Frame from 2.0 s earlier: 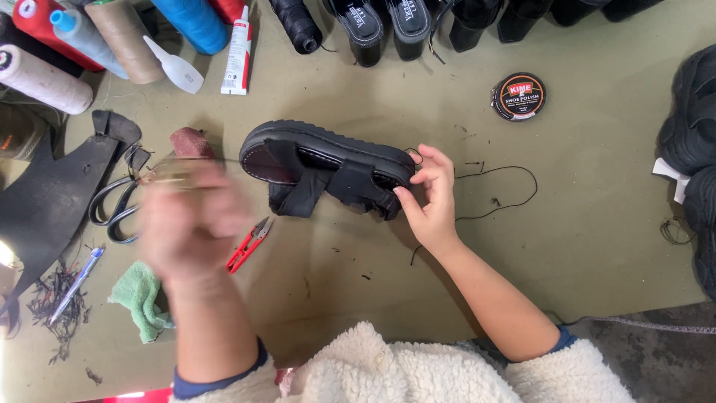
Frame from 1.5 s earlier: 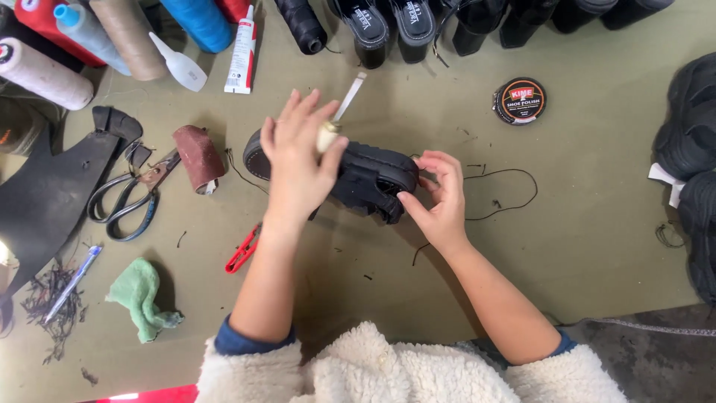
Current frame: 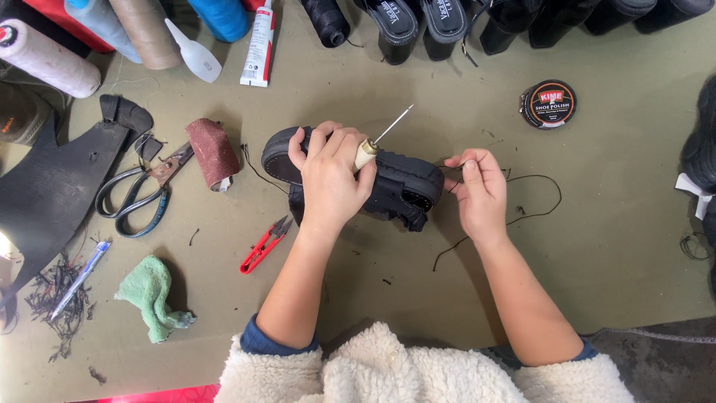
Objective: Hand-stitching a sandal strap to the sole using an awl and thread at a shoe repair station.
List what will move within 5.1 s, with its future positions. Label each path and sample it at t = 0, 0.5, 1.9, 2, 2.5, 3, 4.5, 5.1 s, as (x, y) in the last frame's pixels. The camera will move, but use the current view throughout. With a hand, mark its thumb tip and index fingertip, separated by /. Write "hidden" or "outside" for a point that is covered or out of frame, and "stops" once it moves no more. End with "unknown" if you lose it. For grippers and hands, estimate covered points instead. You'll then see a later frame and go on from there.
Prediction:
black sandal: (358, 179) (359, 178) (362, 181) (361, 180) (362, 182) (362, 182) (369, 186) (370, 189)
wooden-handled awl: (369, 147) (368, 149) (374, 150) (375, 152) (376, 150) (375, 156) (382, 167) (383, 167)
length of black thread: (531, 195) (534, 197) (533, 198) (533, 198) (503, 222) (530, 196) (535, 194) (542, 189)
left hand: (371, 155)/(368, 147) (371, 155)/(368, 147) (378, 157)/(372, 149) (378, 158)/(371, 150) (377, 159)/(372, 149) (377, 159)/(372, 152) (381, 165)/(381, 163) (383, 164)/(381, 164)
right hand: (476, 162)/(467, 164) (441, 183)/(443, 173) (462, 170)/(460, 178) (460, 168)/(457, 177) (469, 186)/(461, 198) (461, 193)/(456, 196) (472, 203)/(471, 208) (451, 230)/(461, 227)

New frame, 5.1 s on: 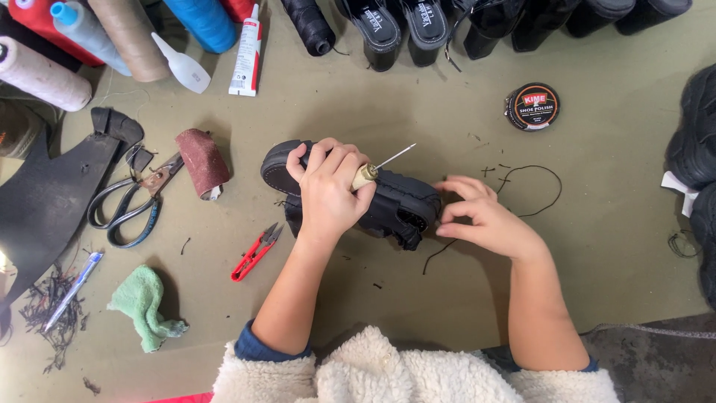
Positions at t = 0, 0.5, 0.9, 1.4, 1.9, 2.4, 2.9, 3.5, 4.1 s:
length of black thread: (526, 190) (472, 197) (480, 218) (516, 214) (515, 215) (514, 214) (507, 214) (458, 239) (467, 225)
right hand: (438, 233)/(449, 230) (496, 187)/(484, 202) (532, 195)/(538, 212) (440, 205)/(442, 199) (435, 203)/(436, 203) (430, 194)/(434, 192) (433, 211)/(435, 209) (455, 209)/(440, 200) (463, 212)/(482, 159)

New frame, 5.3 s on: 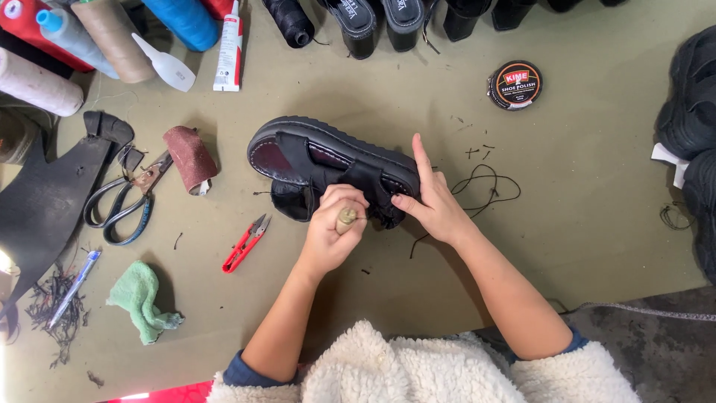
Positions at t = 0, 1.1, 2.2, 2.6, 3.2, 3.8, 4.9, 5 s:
black sandal: (333, 166) (326, 164) (332, 156) (327, 180) (328, 179) (337, 179) stops
wooden-handled awl: (347, 216) (342, 216) (337, 213) (334, 210) (337, 211) (359, 173) stops
length of black thread: (487, 190) (485, 184) (461, 191) (471, 187) (471, 187) (471, 187) (484, 186) (484, 186)
left hand: (363, 216)/(363, 221) (365, 226)/(361, 230) (359, 223)/(355, 227) (351, 224)/(351, 225) (351, 225)/(353, 223) (354, 178)/(360, 148) (366, 178)/(369, 158) (366, 175)/(369, 157)
right hand: (390, 196)/(417, 136) (455, 163)/(445, 189) (512, 138)/(509, 142) (384, 211)/(393, 170) (382, 216)/(394, 174) (403, 204)/(411, 160) (410, 185)/(417, 184) (412, 182)/(419, 184)

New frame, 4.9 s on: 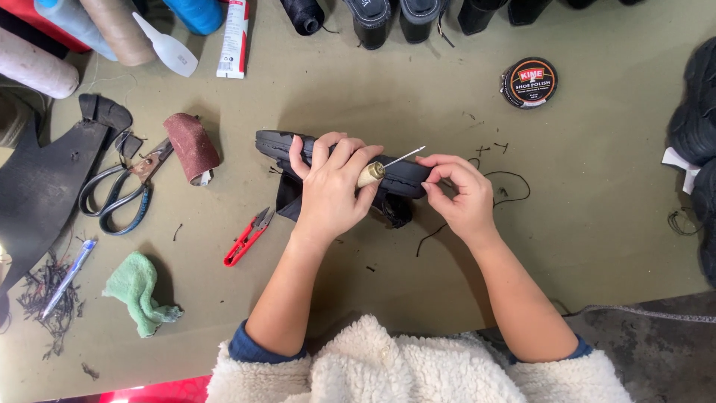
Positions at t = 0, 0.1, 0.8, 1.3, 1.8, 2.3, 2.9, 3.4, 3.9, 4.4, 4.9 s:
wooden-handled awl: (375, 171) (375, 169) (376, 166) (387, 217) (405, 266) (398, 228) (402, 227) (394, 222) (175, 199) (151, 218) (155, 211)
length of black thread: (500, 188) (500, 188) (493, 190) (494, 187) (498, 185) (494, 178) (492, 183) (496, 186) (478, 184) (475, 215) (470, 223)
left hand: (376, 175)/(380, 155) (376, 173)/(380, 154) (376, 171)/(380, 152) (385, 213)/(385, 192) (415, 258)/(412, 247) (411, 224)/(400, 229) (404, 230)/(400, 225) (401, 224)/(397, 225) (213, 198)/(219, 204) (173, 199)/(171, 204) (182, 197)/(180, 200)
right hand: (421, 183)/(428, 183) (423, 181)/(430, 183) (432, 169)/(431, 178) (436, 167)/(436, 176) (440, 162)/(440, 170) (439, 162)/(439, 174) (444, 165)/(441, 173) (446, 159)/(444, 162) (500, 142)/(507, 142) (423, 226)/(434, 200) (398, 240)/(396, 187)

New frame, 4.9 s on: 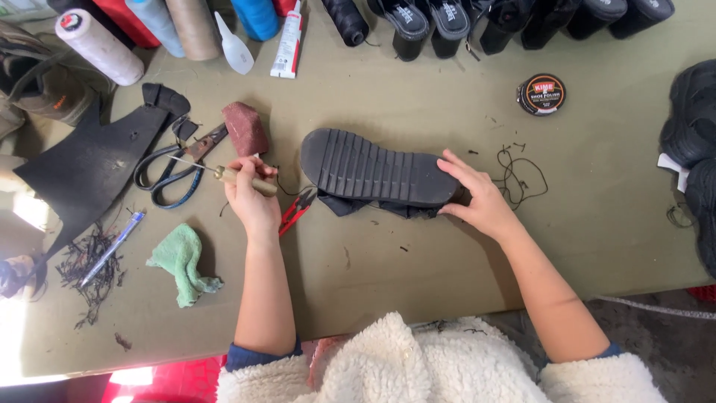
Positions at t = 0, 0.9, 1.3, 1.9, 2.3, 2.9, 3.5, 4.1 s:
black sandal: (379, 174) (367, 173) (393, 155) (397, 149) (400, 147) (410, 165) stops
wooden-handled awl: (225, 174) (278, 182) (361, 115) (340, 112) (347, 171) (438, 204) (436, 202) (441, 206)
length of black thread: (517, 179) (534, 167) stops
left hand: (250, 164)/(247, 167) (299, 168)/(301, 160) (377, 129)/(383, 101) (363, 122)/(367, 99) (373, 154)/(363, 132) (442, 215)/(431, 215) (438, 212)/(429, 216) (440, 211)/(432, 226)
right hand: (438, 214)/(439, 164) (423, 191)/(423, 153) (479, 151)/(459, 193) (467, 161)/(480, 137) (445, 153)/(483, 121) (451, 172)/(490, 128) (454, 167)/(493, 128) (453, 172)/(488, 131)

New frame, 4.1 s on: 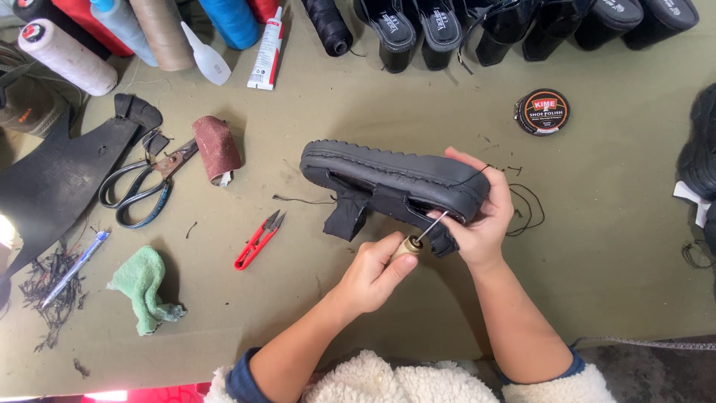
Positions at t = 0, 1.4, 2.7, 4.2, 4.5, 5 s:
black sandal: (393, 188) (397, 189) (388, 199) (387, 201) stops
wooden-handled awl: (412, 245) (420, 256) (424, 256) (418, 253) stops
left hand: (410, 253)/(401, 267) (422, 266)/(409, 286) (415, 259)/(425, 285) (422, 266)/(409, 267) (422, 266)/(403, 274) (423, 264)/(403, 276)
right hand: (423, 211)/(464, 166) (436, 219)/(456, 161) (434, 224)/(445, 166) (437, 229)/(440, 169) (433, 231)/(438, 169) (429, 236)/(434, 171)

